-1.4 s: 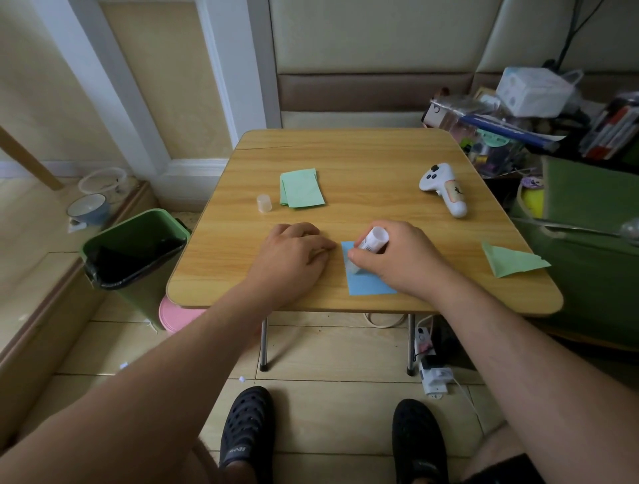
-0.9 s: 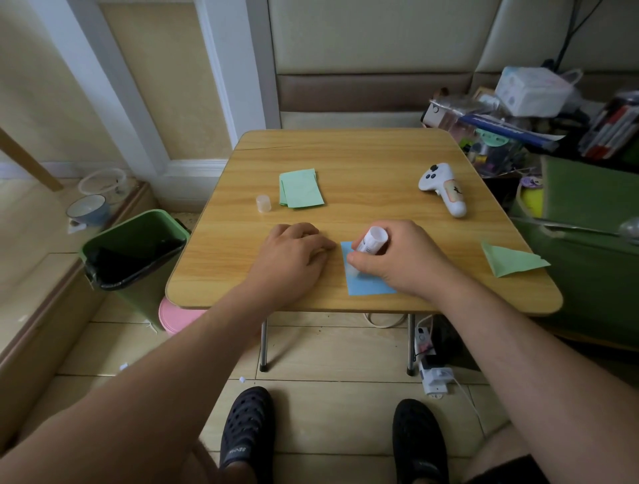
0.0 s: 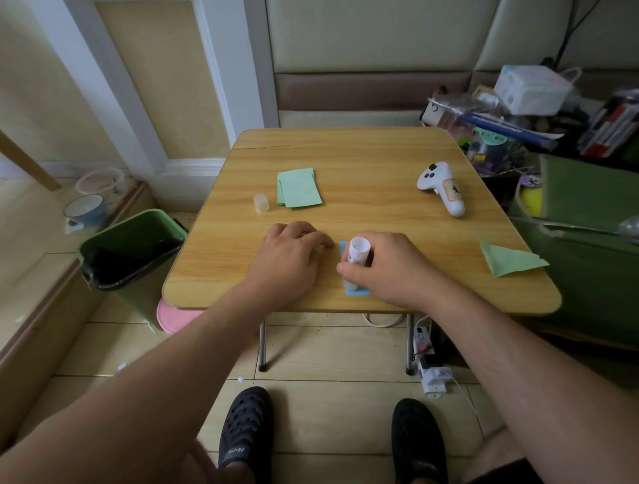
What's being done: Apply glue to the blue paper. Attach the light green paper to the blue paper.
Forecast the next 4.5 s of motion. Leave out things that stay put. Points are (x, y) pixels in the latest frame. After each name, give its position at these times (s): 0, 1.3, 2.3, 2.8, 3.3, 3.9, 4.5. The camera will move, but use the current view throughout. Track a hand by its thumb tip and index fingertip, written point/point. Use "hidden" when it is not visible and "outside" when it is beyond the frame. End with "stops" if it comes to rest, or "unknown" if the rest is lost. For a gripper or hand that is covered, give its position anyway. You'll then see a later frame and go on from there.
white glue stick: (356, 261) (349, 219) (409, 200) stops
creased light green paper: (509, 260) (509, 260) (509, 260) (509, 260) (448, 237) (382, 225) (370, 238)
left hand: (311, 251)/(327, 244) (312, 250)/(327, 240) (358, 219)/(347, 229) (372, 238)/(380, 231) (394, 256)/(397, 235) (371, 235)/(359, 198) (365, 267)/(361, 234)
right hand: (340, 264)/(349, 268) (338, 222)/(347, 229) (400, 213)/(407, 192) (422, 205)/(442, 178) (453, 246)/(453, 242) (390, 230)/(390, 228) (374, 255)/(378, 236)

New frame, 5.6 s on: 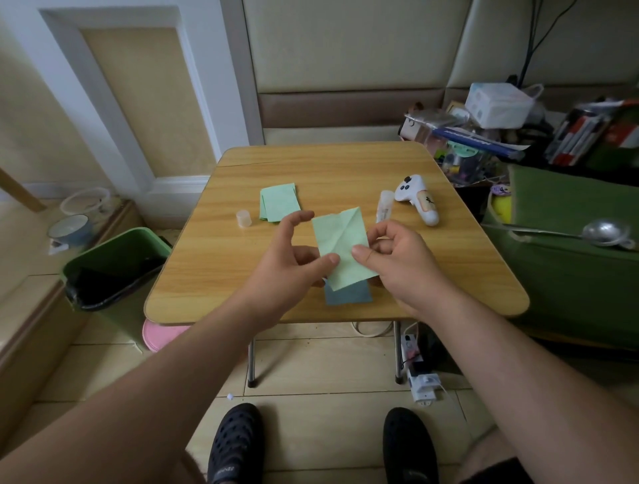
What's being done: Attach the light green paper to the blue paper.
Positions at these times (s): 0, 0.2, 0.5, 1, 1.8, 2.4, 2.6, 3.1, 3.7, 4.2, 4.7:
creased light green paper: (343, 247) (341, 253) (345, 262) (347, 268) stops
left hand: (335, 257)/(317, 219) (329, 263)/(325, 247) (338, 286)/(340, 264) (336, 292)/(344, 264) (337, 295)/(342, 264) (336, 296)/(342, 261) (337, 298)/(341, 261) (336, 298)/(340, 261) (341, 301)/(340, 268) stops
right hand: (352, 249)/(364, 243) (350, 264)/(365, 258) (357, 279)/(355, 262) (355, 287)/(353, 264) (356, 289)/(351, 263) (356, 292)/(349, 264) (356, 292)/(348, 266) (343, 298)/(349, 272) (353, 303)/(350, 276) (358, 292)/(358, 282) (359, 296)/(359, 284)

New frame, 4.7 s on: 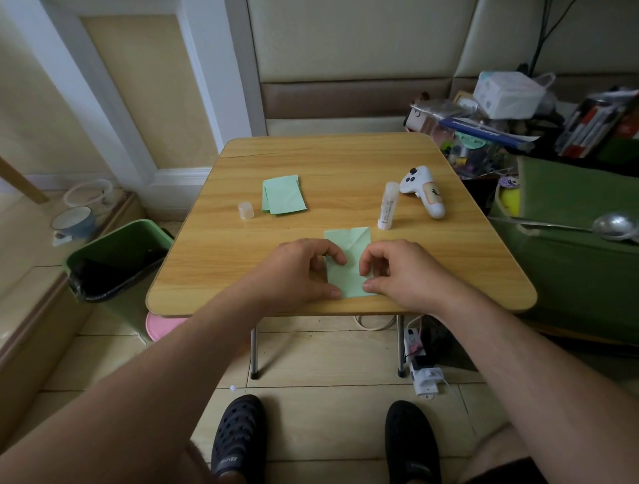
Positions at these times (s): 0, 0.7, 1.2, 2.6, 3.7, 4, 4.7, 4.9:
left hand: (341, 296)/(343, 262) (338, 292)/(338, 260) (340, 289)/(338, 261) (339, 290)/(339, 263) (341, 287)/(341, 256) (352, 285)/(344, 255) (347, 281)/(344, 229) (338, 278)/(338, 256)
right hand: (363, 289)/(363, 277) (365, 293)/(362, 277) (359, 284)/(362, 272) (356, 290)/(357, 271) (350, 293)/(360, 270) (348, 282)/(360, 268) (345, 280)/(357, 253) (355, 277)/(371, 272)

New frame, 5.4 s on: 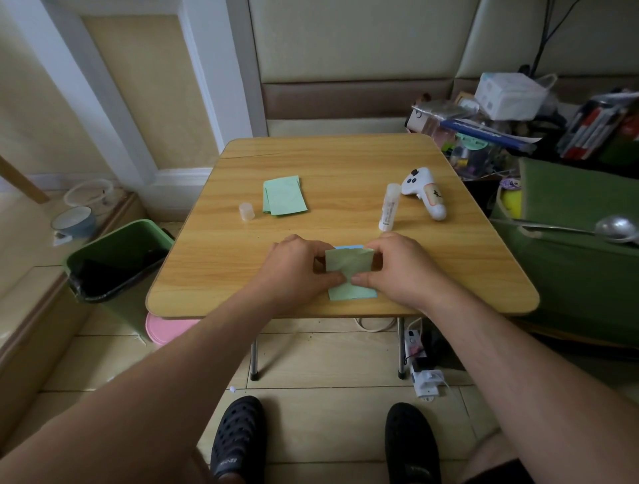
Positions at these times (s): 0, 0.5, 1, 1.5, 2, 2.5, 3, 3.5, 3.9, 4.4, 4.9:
left hand: (343, 273)/(340, 261) (345, 268)/(335, 260) (337, 264)/(331, 252) (337, 263)/(329, 251) (343, 260)/(332, 251) (345, 256)/(335, 245) (340, 254)/(339, 247) (338, 251)/(343, 245) (334, 249)/(340, 242) (335, 247)/(340, 241) (338, 245)/(338, 241)
right hand: (348, 278)/(360, 268) (346, 272)/(356, 267) (349, 269)/(357, 262) (352, 270)/(368, 270) (347, 265)/(363, 262) (343, 259)/(357, 254) (341, 256)/(351, 246) (344, 250)/(345, 250) (350, 249)/(350, 250) (350, 246)/(348, 246) (343, 245)/(352, 246)

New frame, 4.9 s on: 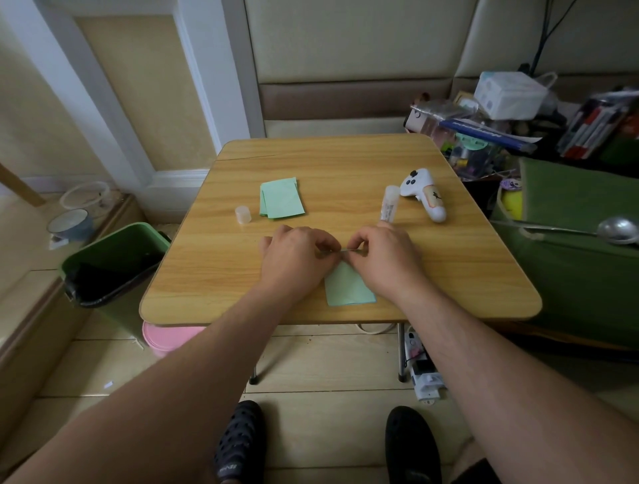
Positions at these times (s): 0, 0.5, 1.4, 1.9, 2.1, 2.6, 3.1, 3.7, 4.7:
left hand: (337, 249)/(336, 245) (335, 243)/(336, 240) (343, 254)/(336, 239) (345, 298)/(337, 244) (344, 302)/(338, 243) (345, 307)/(338, 248) (362, 277)/(341, 244) (339, 272)/(331, 241) (331, 271)/(319, 231)
right hand: (342, 249)/(350, 250) (342, 244)/(348, 243) (345, 247)/(357, 246) (340, 292)/(367, 280) (341, 296)/(365, 283) (346, 295)/(371, 282) (358, 273)/(374, 271) (344, 273)/(356, 274) (330, 267)/(345, 269)

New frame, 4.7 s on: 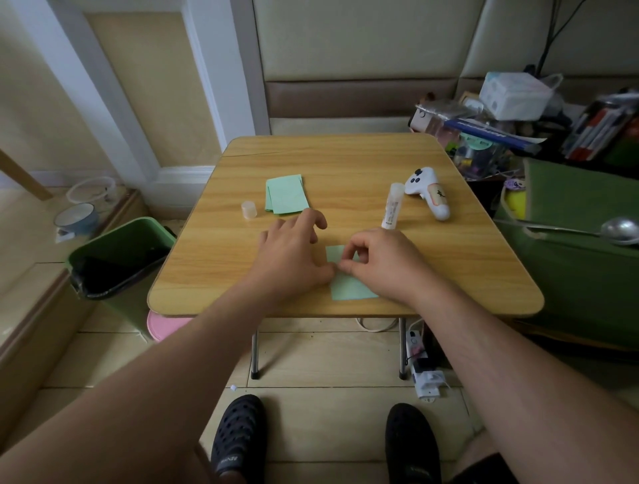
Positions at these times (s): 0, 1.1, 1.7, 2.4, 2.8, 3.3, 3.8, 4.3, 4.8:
left hand: (336, 265)/(324, 226) (304, 253)/(313, 233) (327, 257)/(337, 243) (325, 254)/(336, 240) (320, 255)/(335, 241) (319, 254)/(333, 239) (319, 254)/(335, 238) (320, 255)/(334, 237) (340, 251)/(343, 237)
right hand: (335, 262)/(349, 264) (319, 270)/(340, 262) (390, 246)/(377, 239) (363, 240)/(367, 246) (362, 240)/(365, 248) (367, 246)/(366, 246) (369, 237)/(367, 245) (370, 240)/(362, 222) (353, 243)/(340, 214)

